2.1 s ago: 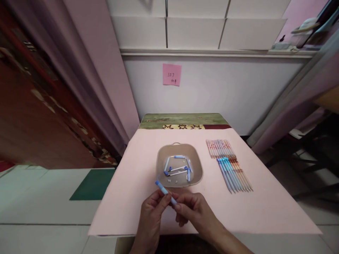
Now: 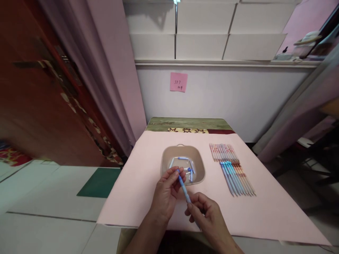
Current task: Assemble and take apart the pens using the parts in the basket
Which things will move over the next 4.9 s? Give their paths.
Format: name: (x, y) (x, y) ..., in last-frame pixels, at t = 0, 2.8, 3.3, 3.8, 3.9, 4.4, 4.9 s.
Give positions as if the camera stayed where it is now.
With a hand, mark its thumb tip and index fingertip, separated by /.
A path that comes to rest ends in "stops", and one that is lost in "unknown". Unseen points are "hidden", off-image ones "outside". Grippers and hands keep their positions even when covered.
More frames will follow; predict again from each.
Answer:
blue pen: (187, 197) (223, 167) (220, 165) stops
right hand: (187, 203)/(187, 207) (220, 169)/(221, 170) (189, 168)/(189, 172) (189, 164)/(189, 165) (187, 161)/(187, 162) (187, 168)/(187, 171) (188, 164)/(187, 165)

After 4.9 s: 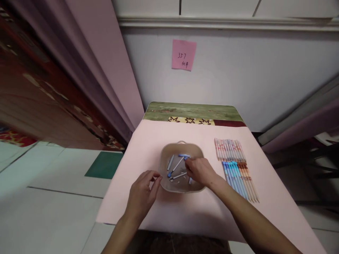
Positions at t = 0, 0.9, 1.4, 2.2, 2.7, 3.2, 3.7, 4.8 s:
blue upper pen barrel: (184, 155) (184, 155) (184, 155) (184, 155) (185, 156) (163, 158) (162, 161) (184, 172)
small white pen plunger: hidden hidden (214, 163) (217, 166) (219, 168) (218, 167) (214, 166) (194, 172)
left hand: (159, 179)/(160, 180) (178, 175)/(181, 177) (170, 156)/(172, 156) (174, 161)/(178, 161) (183, 156)/(186, 157) (169, 164)/(166, 159) (164, 167)/(163, 163) (179, 177)/(184, 172)
right hand: (189, 169)/(188, 168) (215, 163)/(213, 160) (217, 165)/(216, 163) (221, 168)/(218, 170) (222, 170)/(220, 169) (221, 169)/(220, 165) (218, 169)/(217, 167) (202, 174)/(197, 171)

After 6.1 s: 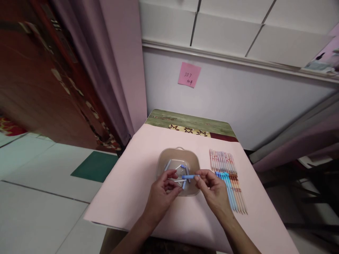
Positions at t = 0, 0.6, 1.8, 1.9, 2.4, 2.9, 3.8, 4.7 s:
blue upper pen barrel: (189, 177) (189, 190) (186, 194) (197, 187) (183, 188) (175, 192) (150, 185) (169, 194)
left hand: (181, 187)/(177, 172) (185, 198)/(181, 182) (180, 199)/(178, 187) (167, 187)/(175, 185) (177, 183)/(181, 182) (174, 188)/(175, 185) (147, 185)/(148, 183) (168, 191)/(170, 191)
right hand: (196, 177)/(196, 175) (189, 193)/(189, 187) (193, 189)/(191, 181) (203, 188)/(206, 176) (188, 190)/(191, 177) (181, 199)/(180, 193) (173, 178)/(170, 178) (177, 204)/(178, 202)

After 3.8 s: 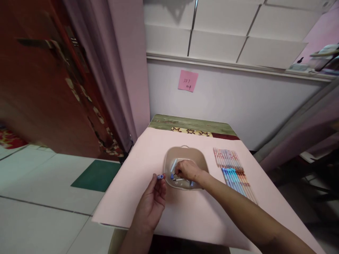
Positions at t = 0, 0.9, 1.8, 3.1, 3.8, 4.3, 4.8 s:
blue upper pen barrel: (160, 177) (180, 184) (177, 190) (168, 186) (161, 184) (165, 183) (165, 184)
white pen refill: (179, 179) (179, 179) (179, 179) (179, 179) (183, 178) (195, 155) hidden
left hand: (157, 178)/(158, 176) (178, 182)/(180, 182) (178, 187)/(178, 191) (166, 185)/(168, 185) (163, 184)/(164, 184) (167, 184)/(168, 184) (169, 185)/(169, 184)
right hand: (181, 175)/(177, 175) (190, 188)/(191, 187) (183, 195)/(186, 196) (202, 165)/(200, 166) (186, 179)/(185, 177) (196, 156)/(194, 154) unknown

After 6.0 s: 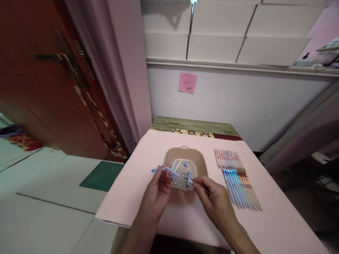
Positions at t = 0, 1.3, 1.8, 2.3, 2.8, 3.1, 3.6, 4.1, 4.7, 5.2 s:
blue upper pen barrel: (158, 170) (174, 180) (166, 178) (164, 180) (164, 181) (163, 183) (163, 182) (166, 181) (163, 180) (160, 180)
pale blue lower pen barrel: (172, 171) (191, 189) (189, 188) (190, 191) (188, 192) (188, 194) (187, 192) (187, 192) (183, 191) (179, 190)
left hand: (162, 170)/(163, 168) (176, 181)/(177, 178) (173, 180)/(174, 178) (171, 180)/(172, 179) (172, 182)/(172, 182) (172, 182)/(174, 182) (172, 182)/(173, 182) (176, 183)/(178, 183) (173, 181)/(172, 181) (169, 181)/(170, 182)
right hand: (197, 185)/(194, 187) (185, 189)/(183, 182) (190, 191)/(188, 185) (189, 192)/(186, 186) (186, 192)/(186, 191) (185, 194)/(185, 194) (188, 193)/(187, 193) (186, 192)/(185, 192) (181, 192)/(183, 184) (183, 193)/(182, 192)

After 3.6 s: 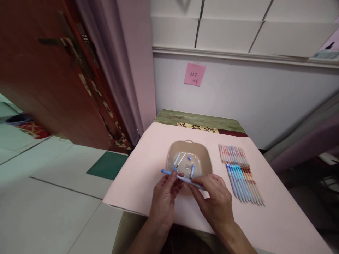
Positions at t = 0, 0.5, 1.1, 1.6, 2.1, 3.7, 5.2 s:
blue upper pen barrel: (168, 173) (171, 172) (168, 171) (165, 171) (170, 173) (221, 166) (188, 181)
pale blue lower pen barrel: (193, 183) (192, 183) (188, 182) (184, 181) (187, 187) (225, 186) (202, 196)
small blue pen cap: (189, 158) (189, 158) (189, 158) (189, 158) (189, 158) (194, 153) (181, 172)
left hand: (177, 173)/(178, 174) (181, 174)/(183, 175) (178, 172)/(177, 172) (174, 172)/(175, 173) (179, 176)/(181, 178) (193, 154)/(193, 153) (181, 174)/(181, 173)
right hand: (193, 184)/(193, 184) (192, 183)/(191, 183) (186, 183)/(188, 176) (188, 184)/(187, 183) (187, 187)/(186, 195) (224, 179)/(217, 177) (197, 192)/(194, 188)

